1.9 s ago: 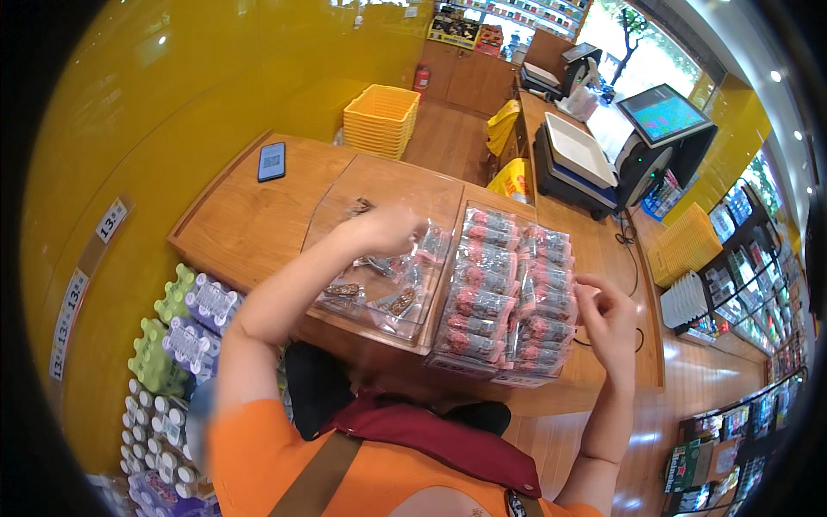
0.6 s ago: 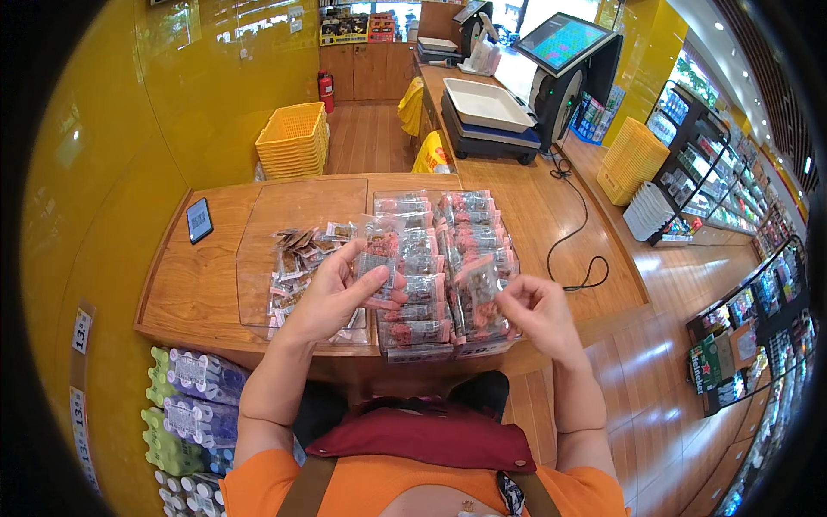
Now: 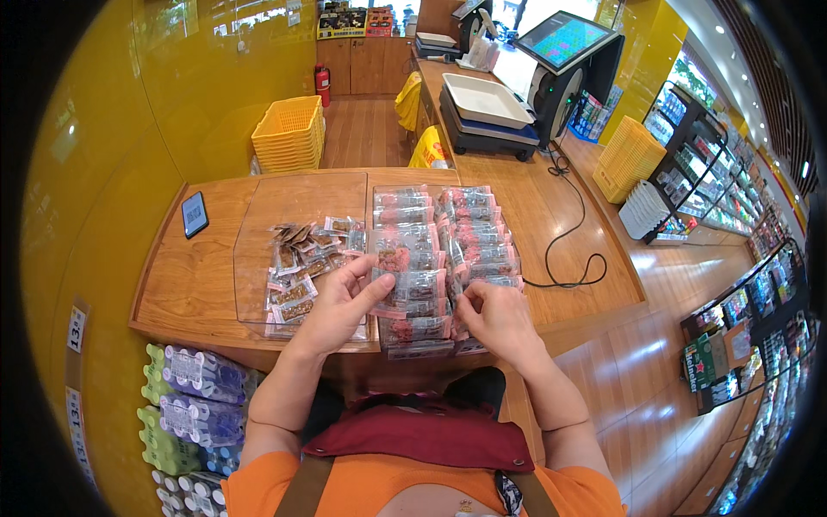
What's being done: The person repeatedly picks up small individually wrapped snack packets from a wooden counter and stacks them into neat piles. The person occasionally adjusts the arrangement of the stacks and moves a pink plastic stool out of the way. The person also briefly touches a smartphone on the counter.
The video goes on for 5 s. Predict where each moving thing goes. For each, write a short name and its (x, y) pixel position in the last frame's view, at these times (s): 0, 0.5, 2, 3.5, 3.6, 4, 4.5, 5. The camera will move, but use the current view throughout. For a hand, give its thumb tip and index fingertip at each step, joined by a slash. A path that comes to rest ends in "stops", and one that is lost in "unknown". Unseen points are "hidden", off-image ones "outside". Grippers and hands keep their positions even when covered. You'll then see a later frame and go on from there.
pink-edged clear snack packet: (389, 261) (440, 288) hidden hidden hidden hidden hidden hidden
pink-edged clear snack packet: hidden hidden hidden (369, 314) (381, 321) (427, 281) (432, 282) (474, 201)
pink-edged clear snack packet: hidden hidden hidden hidden hidden hidden (412, 278) (382, 289)
left hand: (390, 278)/(398, 264) (426, 292)/(432, 288) (437, 334)/(441, 280) (329, 286)/(345, 273) (345, 298)/(364, 289) (388, 286)/(385, 239) (427, 300)/(407, 254) (392, 302)/(370, 259)
right hand: (459, 300)/(467, 304) (457, 303)/(459, 306) (444, 248)/(445, 217) (461, 313)/(451, 266) (445, 314)/(435, 268) (441, 311)/(433, 276) (447, 308)/(449, 275) (503, 198)/(499, 194)

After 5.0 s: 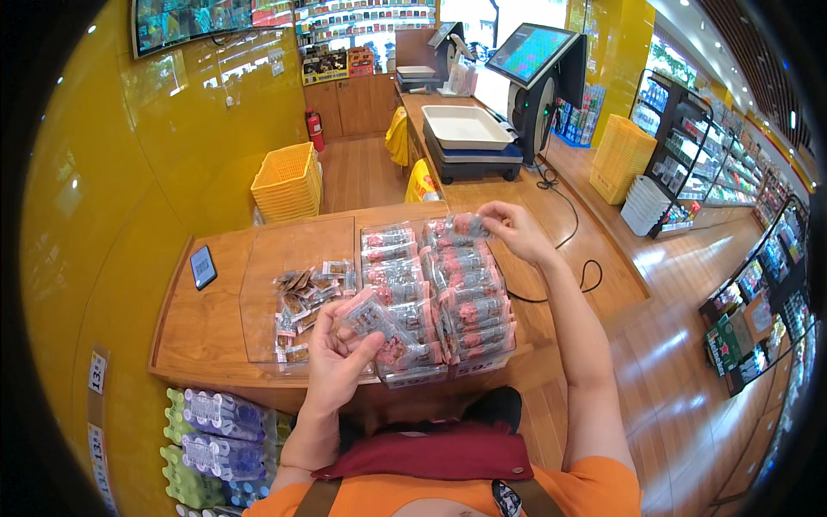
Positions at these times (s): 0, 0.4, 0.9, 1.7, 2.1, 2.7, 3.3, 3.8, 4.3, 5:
pink-edged clear snack packet: (459, 229) (453, 258) (451, 255) (462, 257) (462, 257) hidden hidden hidden hidden hidden
pink-edged clear snack packet: (368, 323) (365, 309) (397, 277) (429, 323) (459, 222) (451, 229) (451, 229) (451, 229) hidden hidden
pink-edged clear snack packet: hidden hidden hidden hidden hidden hidden hidden (327, 281) (416, 206) (451, 227)
pink-edged clear snack packet: hidden hidden hidden hidden hidden hidden hidden (285, 271) (368, 237) (354, 221)
left hand: (379, 334)/(356, 297) (367, 320)/(353, 289) (385, 286)/(385, 261) (426, 319)/(404, 270) (356, 299)/(360, 291) (287, 268)/(293, 275) (297, 298)/(302, 290) (305, 269)/(306, 258) (385, 236)/(377, 212) (331, 214)/(357, 213)
right hand: (482, 223)/(478, 219) (472, 250)/(470, 245) (462, 238)/(443, 235) (445, 325)/(429, 310) (482, 217)/(480, 215) (492, 225)/(488, 216) (508, 230)/(499, 223) (418, 282)/(409, 262) (434, 218)/(430, 209) (455, 219)/(454, 216)

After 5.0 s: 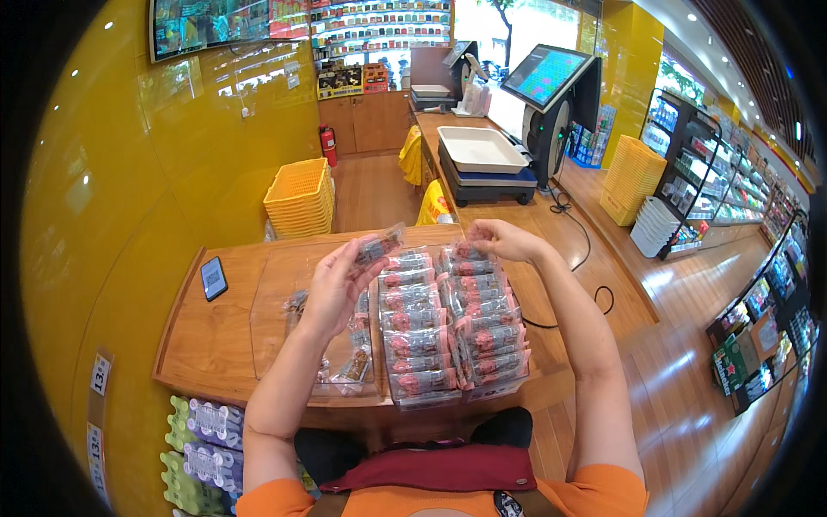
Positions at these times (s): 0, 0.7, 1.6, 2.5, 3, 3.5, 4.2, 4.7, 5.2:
pink-edged clear snack packet: (377, 247) (394, 237) (403, 222) (396, 258) (400, 261) hidden hidden hidden hidden
pink-edged clear snack packet: hidden hidden hidden hidden hidden (325, 265) (446, 230) (449, 251) (448, 268)
pink-edged clear snack packet: hidden hidden hidden hidden hidden (320, 275) (311, 301) (317, 315) (319, 318)
left hand: (352, 238)/(377, 237) (398, 257)/(398, 229) (390, 236)/(400, 234) (385, 256)/(382, 251) (316, 319)/(322, 292) (320, 278)/(322, 259) (314, 307)/(312, 295) (322, 323)/(318, 313) (320, 323)/(319, 314)
right hand: (473, 244)/(471, 241) (468, 262)/(470, 252) (429, 220)/(425, 222) (401, 248)/(405, 246) (480, 236)/(468, 227) (409, 290)/(400, 267) (455, 240)/(462, 237) (446, 243)/(463, 247) (442, 260)/(451, 248)

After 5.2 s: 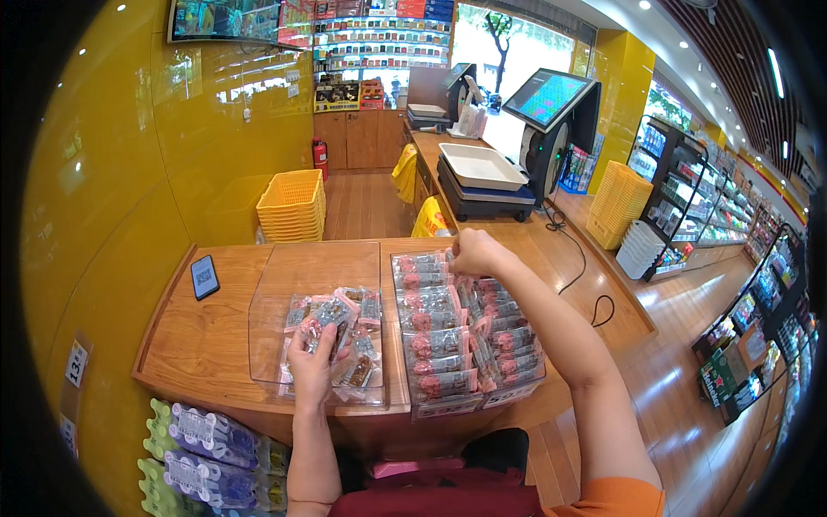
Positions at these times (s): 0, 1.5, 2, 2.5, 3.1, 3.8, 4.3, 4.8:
pink-edged clear snack packet: (328, 318) (380, 301) (420, 329) (424, 304) (423, 323) (427, 267) (423, 279) (425, 278)
pink-edged clear snack packet: hidden (385, 321) (396, 342) (389, 342) (366, 318) (342, 292) (367, 296) (389, 314)
left hand: (330, 323)/(327, 315) (370, 312)/(376, 284) (408, 344)/(398, 299) (383, 312)/(402, 294) (387, 320)/(397, 296) (336, 309)/(322, 269) (352, 311)/(322, 264) (364, 298)/(373, 279)
right hand: (453, 266)/(460, 255) (469, 307)/(484, 310) (448, 341)/(423, 309) (445, 301)/(438, 295) (455, 288)/(443, 299) (450, 261)/(452, 255) (445, 271)/(445, 267) (425, 317)/(404, 294)

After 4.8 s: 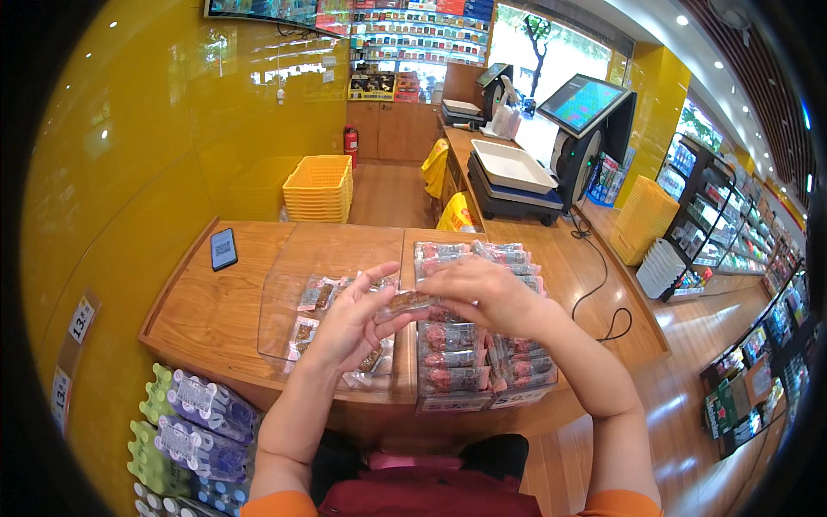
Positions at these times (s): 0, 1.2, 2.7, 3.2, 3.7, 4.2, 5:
pink-edged clear snack packet: (407, 301) (445, 250) (443, 251) (443, 251) hidden hidden hidden
pink-edged clear snack packet: hidden hidden hidden (394, 275) (471, 252) (556, 290) (556, 220)
pink-edged clear snack packet: hidden hidden (337, 278) (372, 268) (430, 243) (478, 257) (476, 271)
left hand: (383, 281)/(395, 264) (435, 294)/(435, 284) (337, 289)/(347, 269) (387, 286)/(397, 251) (452, 259)/(446, 218) (475, 249)/(479, 225) (507, 282)/(504, 265)
right hand: (443, 308)/(425, 281) (465, 245)/(460, 244) (614, 291)/(599, 276) (482, 295)/(482, 259) (484, 258)/(475, 252) (568, 283)/(561, 270) (565, 233)/(557, 220)

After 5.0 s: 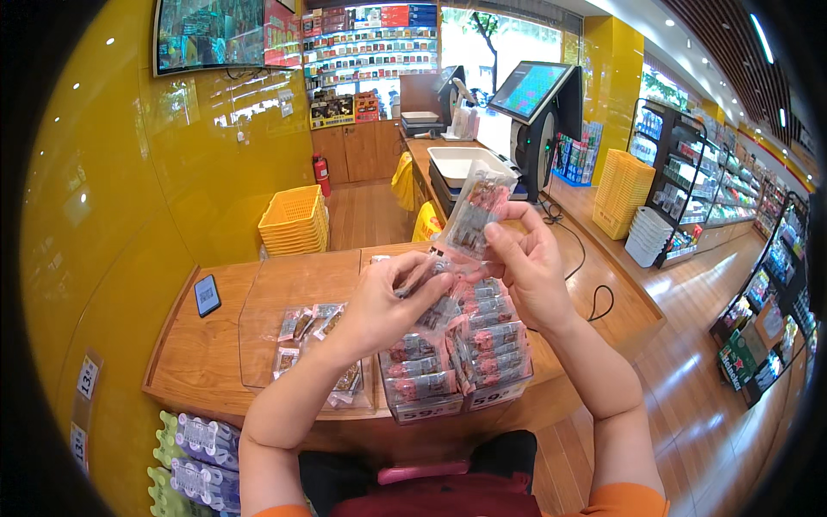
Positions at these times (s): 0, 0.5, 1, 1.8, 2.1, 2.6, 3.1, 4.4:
pink-edged clear snack packet: (476, 213) (485, 235) (635, 190) (488, 308) (488, 319) stops
pink-edged clear snack packet: (437, 308) (421, 343) (360, 410) (377, 345) (395, 320) (432, 305) (488, 280) (474, 290)
pink-edged clear snack packet: (416, 278) (411, 282) (357, 363) (323, 311) (329, 297) (354, 295) (348, 298) (355, 314)
left hand: (447, 284)/(444, 267) (461, 305)/(465, 286) (397, 369)/(392, 364) (357, 311)/(368, 306) (363, 295)/(374, 287) (393, 295)/(401, 285) (366, 285)/(382, 284) (342, 272)/(372, 273)
right hand: (491, 224)/(487, 212) (477, 257)/(465, 235) (612, 195)/(606, 184) (498, 303)/(494, 298) (498, 315)/(496, 309) (486, 291)/(471, 279) (514, 269)/(509, 267) (500, 268)/(490, 255)

